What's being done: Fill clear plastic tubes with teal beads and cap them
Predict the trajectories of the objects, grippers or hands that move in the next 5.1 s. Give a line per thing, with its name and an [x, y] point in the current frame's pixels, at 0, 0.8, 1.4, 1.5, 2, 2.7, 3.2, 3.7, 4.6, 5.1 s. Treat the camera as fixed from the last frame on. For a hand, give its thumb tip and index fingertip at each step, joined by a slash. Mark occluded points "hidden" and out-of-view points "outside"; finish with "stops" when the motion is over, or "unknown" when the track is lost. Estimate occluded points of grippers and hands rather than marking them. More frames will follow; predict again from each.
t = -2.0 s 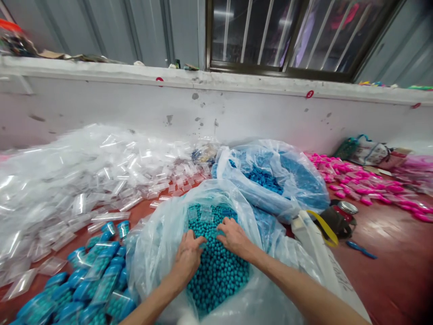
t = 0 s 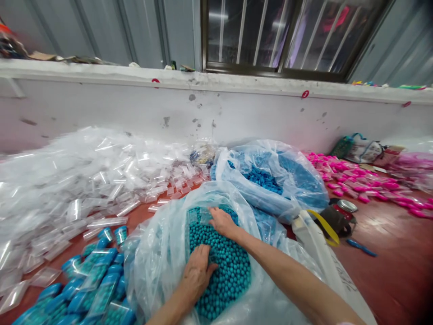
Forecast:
clear plastic tube: [206, 216] [203, 210] [211, 250] [210, 247] hidden hidden hidden hidden hidden hidden
clear plastic tube: [194, 217] [194, 217] [194, 217] [194, 217] [191, 215] [211, 249] [211, 249] [205, 245] [210, 249] [208, 250]
left hand: [211, 264]/[212, 252] [211, 269]/[210, 248] [212, 267]/[210, 245] [212, 266]/[207, 236] [210, 273]/[208, 243] [209, 266]/[208, 242] [208, 254]/[202, 227] [207, 255]/[200, 229] [214, 254]/[206, 231] [216, 254]/[215, 235]
right hand: [212, 221]/[210, 211] [201, 216]/[202, 211] [216, 245]/[204, 247] [212, 236]/[206, 240] [194, 221]/[189, 214] [211, 240]/[203, 239] [218, 245]/[213, 247] [210, 295]/[203, 286] [228, 216]/[221, 217] [207, 244]/[206, 227]

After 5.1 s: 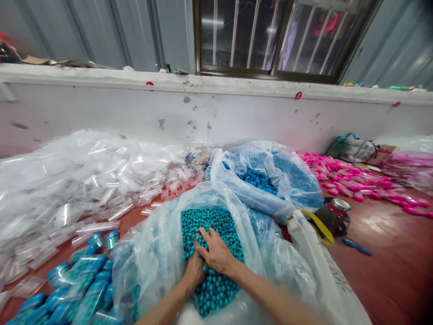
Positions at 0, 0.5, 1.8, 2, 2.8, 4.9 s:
blue tube cap: hidden hidden [222, 243] [217, 249] [209, 258] hidden
left hand: [209, 258]/[208, 239] [202, 262]/[199, 245] [204, 267]/[206, 260] [204, 264]/[205, 260] [210, 265]/[208, 251] unknown
right hand: [198, 248]/[199, 230] [224, 220]/[217, 217] [232, 245]/[227, 247] [224, 253]/[216, 244] [215, 256]/[214, 265] [240, 229]/[235, 222]

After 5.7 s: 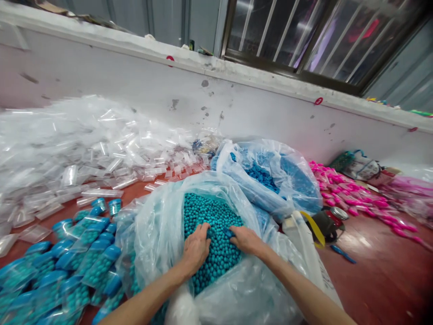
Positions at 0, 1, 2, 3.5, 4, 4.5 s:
clear tube of teal beads: [207, 236] [203, 234] [207, 248] [208, 253] hidden hidden
blue tube cap: [229, 234] [224, 236] [211, 236] [205, 238] hidden hidden
left hand: [207, 239]/[211, 228] [204, 234]/[205, 235] [212, 239]/[211, 229] [212, 237]/[213, 233] unknown
right hand: [232, 235]/[229, 231] [230, 238]/[226, 242] [218, 238]/[215, 247] [198, 278]/[204, 227] [258, 215]/[264, 204] [252, 207]/[251, 210]

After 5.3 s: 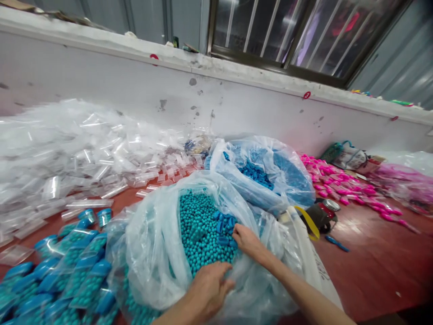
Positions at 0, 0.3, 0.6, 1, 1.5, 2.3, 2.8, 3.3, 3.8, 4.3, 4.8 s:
clear tube of teal beads: [197, 235] [198, 234] [197, 234] [200, 236] [198, 241] [200, 246] [198, 249] [201, 254] [201, 258] hidden hidden
blue tube cap: hidden hidden hidden [219, 238] [213, 237] [204, 235] [201, 240] [201, 238] [199, 246] hidden hidden
right hand: [232, 235]/[230, 238] [225, 246]/[226, 245] [221, 238]/[218, 239] [224, 241]/[222, 240] [219, 238]/[213, 239] [211, 236]/[209, 241] [212, 244]/[206, 242] [197, 281]/[203, 229] [195, 282]/[198, 234] [221, 224]/[218, 227] [218, 234]/[216, 238]

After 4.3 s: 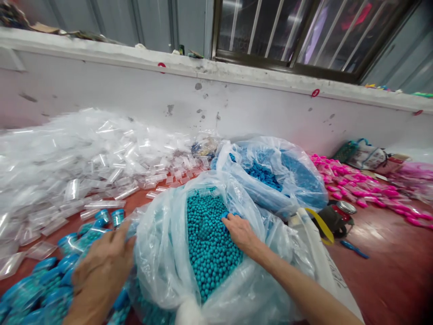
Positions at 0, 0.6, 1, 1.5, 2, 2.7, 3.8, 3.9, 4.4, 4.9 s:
clear tube of teal beads: hidden [205, 232] [207, 234] [209, 235] [208, 244] [212, 245] hidden hidden hidden hidden
left hand: [134, 236]/[133, 224] [206, 233]/[205, 227] [207, 238]/[210, 234] [216, 231]/[216, 229] [215, 236]/[211, 227] [219, 236]/[215, 225] [164, 233]/[168, 222] [189, 230]/[190, 220] [208, 227]/[208, 220] [210, 229]/[213, 229]
right hand: [229, 226]/[226, 228] [226, 236]/[224, 240] [219, 235]/[217, 232] [220, 227]/[216, 235] [218, 236]/[217, 247] [209, 267]/[213, 226] [231, 218]/[223, 215] [230, 216]/[223, 214] [227, 221]/[224, 221] [221, 219]/[221, 226]

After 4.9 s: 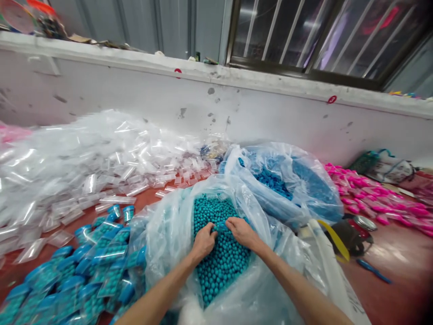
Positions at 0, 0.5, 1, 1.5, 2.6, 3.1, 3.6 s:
clear tube of teal beads: [214, 233] [215, 235] [216, 236] [215, 244] [214, 249] [217, 247] [223, 262]
blue tube cap: [223, 226] [221, 230] [219, 228] [218, 234] [216, 241] [219, 236] [222, 247]
left hand: [215, 233]/[219, 233] [217, 234]/[219, 236] [222, 231]/[220, 228] [221, 236]/[218, 228] [219, 242]/[219, 236] [224, 240]/[219, 227] [235, 251]/[228, 243]
right hand: [228, 223]/[227, 231] [225, 229]/[219, 232] [224, 228]/[223, 232] [224, 235]/[221, 242] [224, 244]/[217, 247] [221, 245]/[216, 230] [215, 277]/[220, 238]

